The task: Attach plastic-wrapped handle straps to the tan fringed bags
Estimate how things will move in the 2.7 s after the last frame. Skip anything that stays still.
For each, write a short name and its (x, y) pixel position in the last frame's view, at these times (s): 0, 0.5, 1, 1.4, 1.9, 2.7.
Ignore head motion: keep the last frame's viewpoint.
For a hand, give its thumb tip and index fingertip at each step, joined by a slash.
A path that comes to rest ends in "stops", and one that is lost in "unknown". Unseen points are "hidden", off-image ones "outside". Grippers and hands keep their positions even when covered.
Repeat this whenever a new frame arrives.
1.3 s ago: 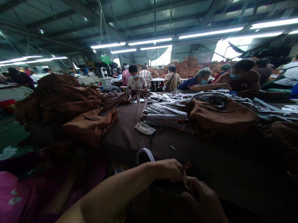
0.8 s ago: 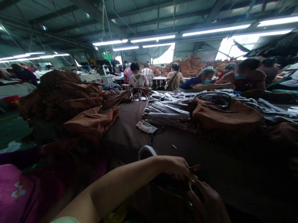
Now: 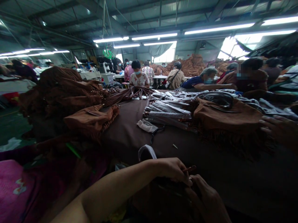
plastic-wrapped handle strap: (147, 149) (147, 147) (144, 146) stops
left hand: (197, 190)/(187, 183) (201, 171)/(190, 176) (187, 179)/(183, 177) (187, 178)/(181, 176) (186, 178)/(178, 176) (180, 190)/(175, 185)
right hand: (189, 187)/(186, 184) (191, 192)/(187, 184) (190, 191)/(186, 184) (187, 189)/(184, 185) (186, 191)/(184, 188) (185, 195)/(183, 186)

